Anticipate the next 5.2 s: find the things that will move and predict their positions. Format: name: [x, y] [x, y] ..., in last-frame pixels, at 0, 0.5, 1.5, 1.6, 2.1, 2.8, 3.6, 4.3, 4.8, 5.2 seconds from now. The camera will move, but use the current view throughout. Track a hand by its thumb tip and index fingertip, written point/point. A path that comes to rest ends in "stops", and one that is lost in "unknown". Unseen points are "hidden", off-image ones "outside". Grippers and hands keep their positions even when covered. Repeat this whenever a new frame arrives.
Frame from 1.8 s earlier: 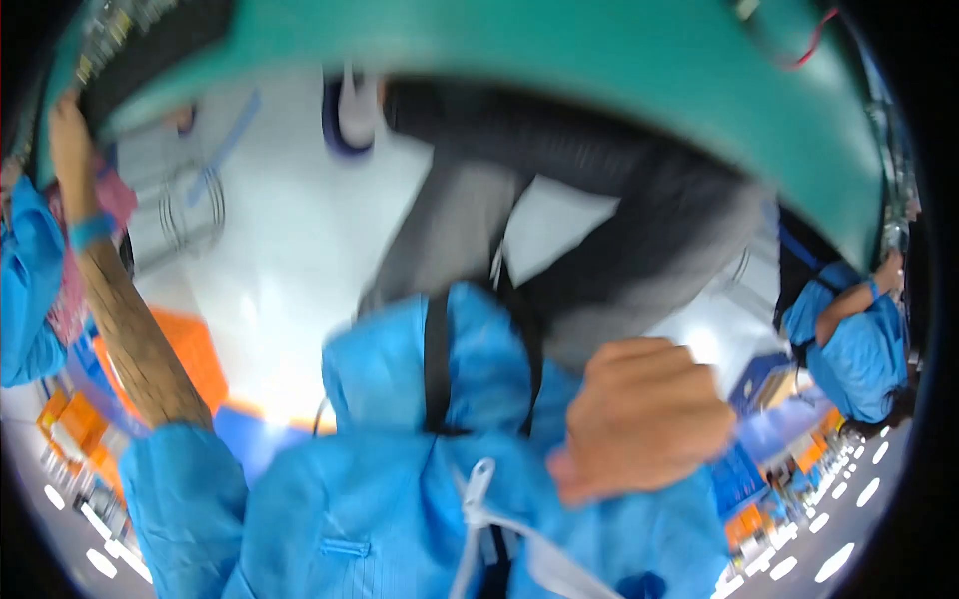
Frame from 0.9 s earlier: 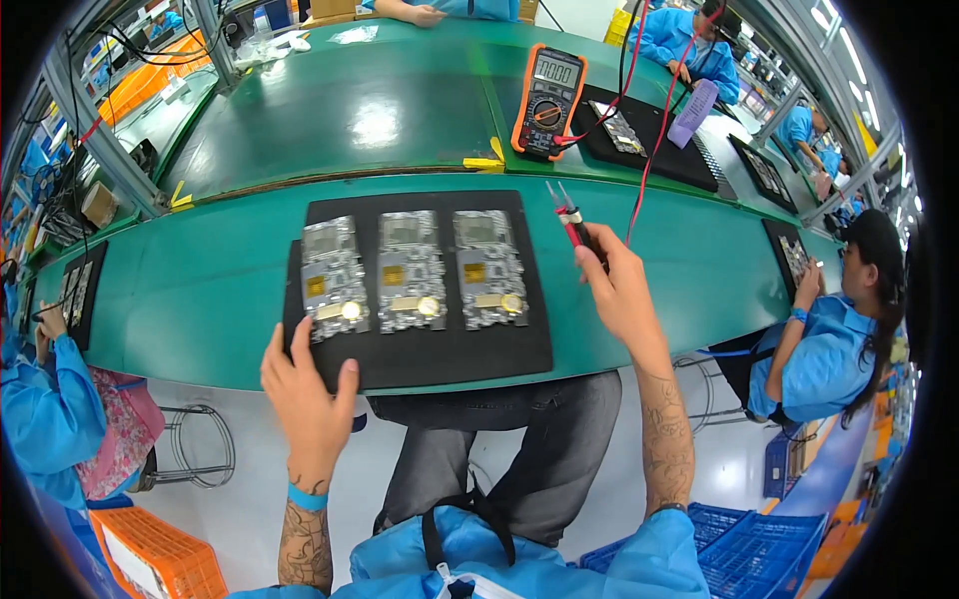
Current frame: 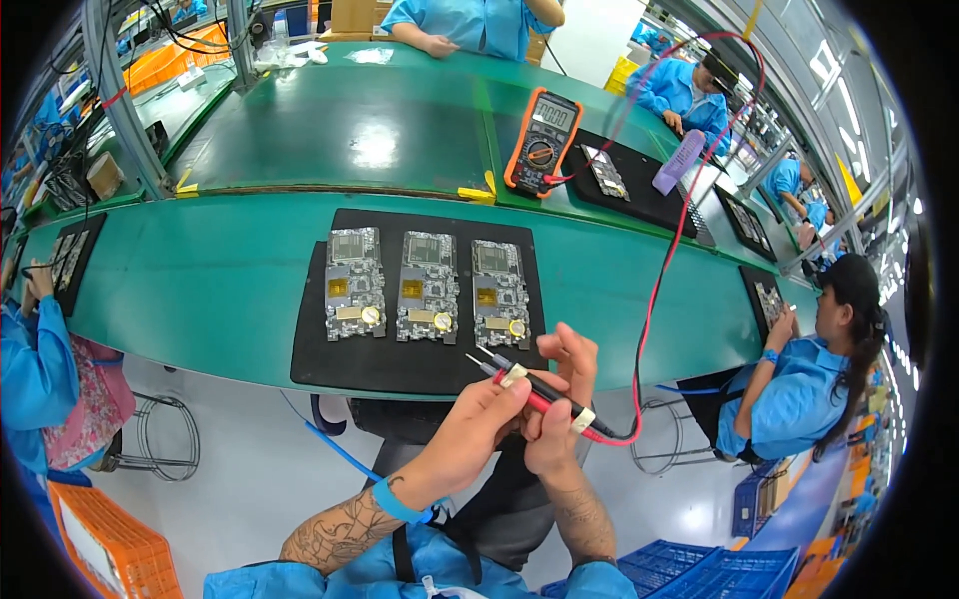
red and black multimeter probes taped together: [545, 397] [579, 325] [577, 318] [572, 317] [573, 315] [573, 316] [575, 317] [502, 301] stops
left hand: [514, 370]/[551, 388] [499, 410]/[511, 375] unknown
right hand: [552, 411]/[553, 325] [594, 305]/[566, 305] [562, 301]/[556, 315] [559, 302]/[554, 315] [559, 301]/[555, 313] [558, 301]/[554, 314] [559, 302]/[555, 314] [477, 300]/[480, 300] stops

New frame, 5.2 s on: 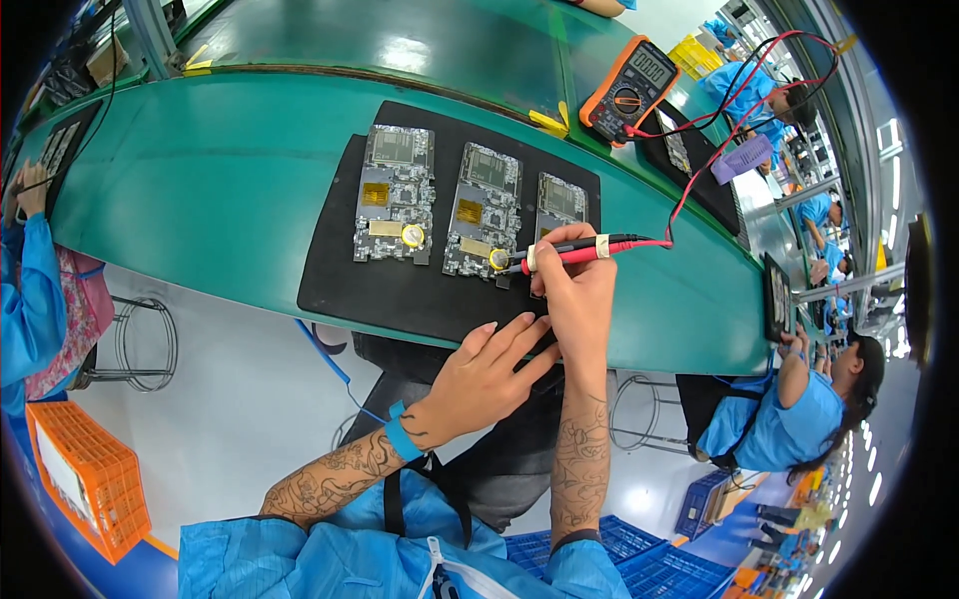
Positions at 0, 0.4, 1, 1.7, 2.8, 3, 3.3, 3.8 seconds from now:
red and black multimeter probes taped together: [566, 252] [562, 253] [560, 251] [585, 234] [480, 210] [487, 209] [477, 213] [470, 213]
right hand: [538, 245]/[544, 245] [535, 246]/[539, 246] [531, 245]/[536, 245] [545, 220]/[547, 223] [450, 211]/[456, 211] [455, 208]/[459, 210] [441, 215]/[448, 217] [440, 218]/[450, 219]

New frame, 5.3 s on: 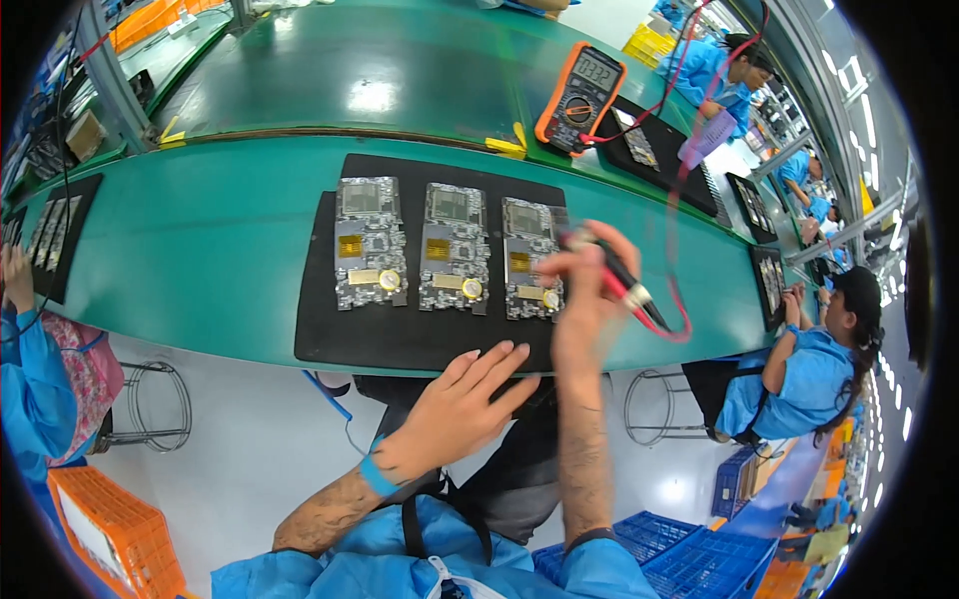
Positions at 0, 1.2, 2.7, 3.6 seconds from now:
black foam tray stack with three circuit boards: [447, 262] [381, 98] [380, 79] [380, 79]
black foam tray with three circuit boards: [57, 237] [57, 237] [241, 239] [454, 267]
red and black multimeter probes taped together: [611, 274] [527, 124] [524, 220] [603, 304]
left hand: [503, 410]/[515, 385] [271, 112]/[270, 90] [165, 315]/[141, 293] [318, 339]/[289, 299]
right hand: [580, 248]/[581, 228] [495, 114]/[505, 95] [503, 209]/[497, 184] [580, 286]/[587, 296]

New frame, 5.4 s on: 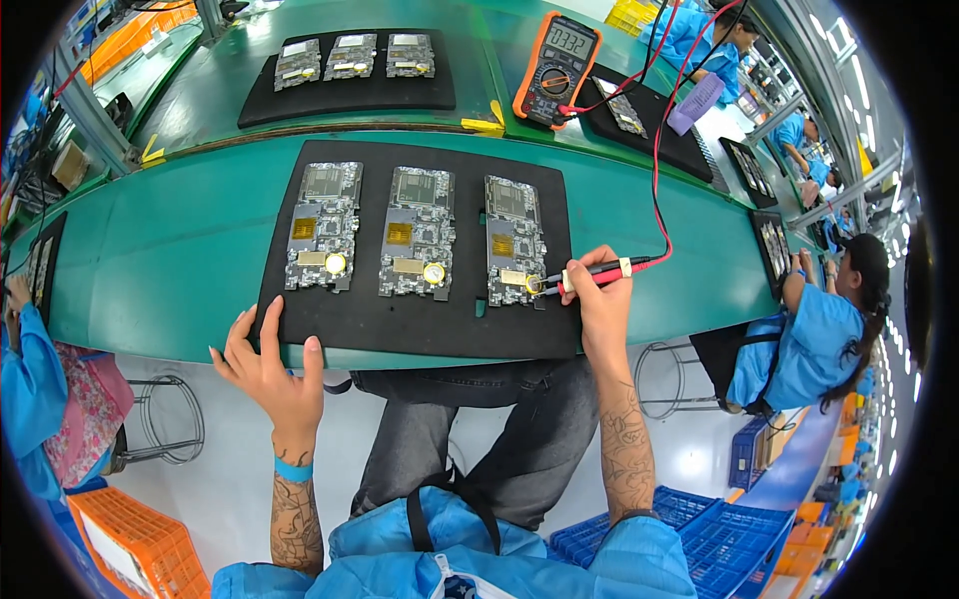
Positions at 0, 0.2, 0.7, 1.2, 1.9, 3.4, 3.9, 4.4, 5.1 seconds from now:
red and black multimeter probes taped together: [595, 274] [595, 275] [512, 253] [515, 253] hidden [509, 257] [512, 259] [514, 260] [505, 234]
right hand: [571, 260]/[579, 268] [573, 259]/[581, 266] [486, 242]/[493, 251] [485, 242]/[493, 249] unknown

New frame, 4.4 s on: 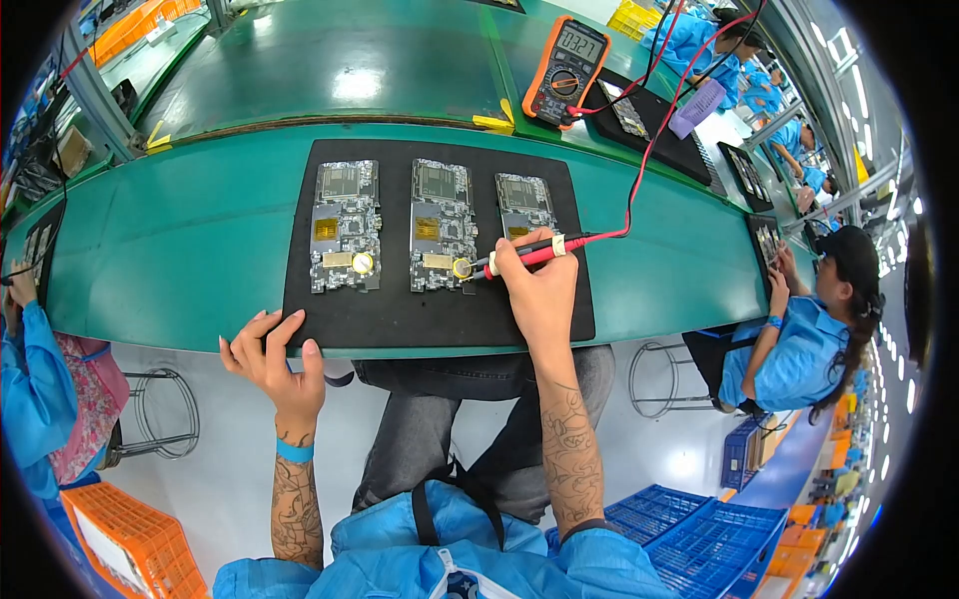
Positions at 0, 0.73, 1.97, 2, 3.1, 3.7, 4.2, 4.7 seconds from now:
red and black multimeter probes taped together: [526, 255] [522, 228] [434, 237] [435, 237] [425, 243] stops
right hand: [500, 244]/[508, 254] [490, 213]/[495, 215] [419, 230]/[420, 232] [419, 231]/[420, 232] [410, 237]/[418, 239] [406, 237]/[414, 241] stops

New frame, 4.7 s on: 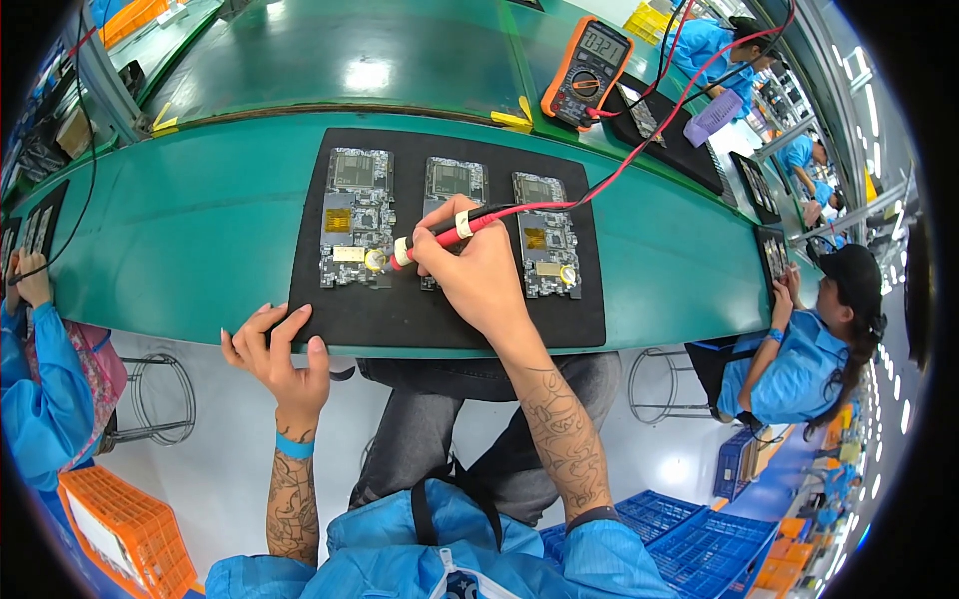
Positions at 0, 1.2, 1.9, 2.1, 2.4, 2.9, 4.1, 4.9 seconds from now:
red and black multimeter probes taped together: [433, 237] [560, 249] [546, 259] [546, 259] [546, 258] [544, 258] [544, 259] [537, 254]
right hand: [417, 235]/[424, 239] [550, 237]/[552, 239] [535, 252]/[537, 250] [535, 250]/[538, 250] [536, 248]/[539, 249] [534, 249]/[536, 249] [532, 252]/[535, 254] [526, 250]/[530, 254]

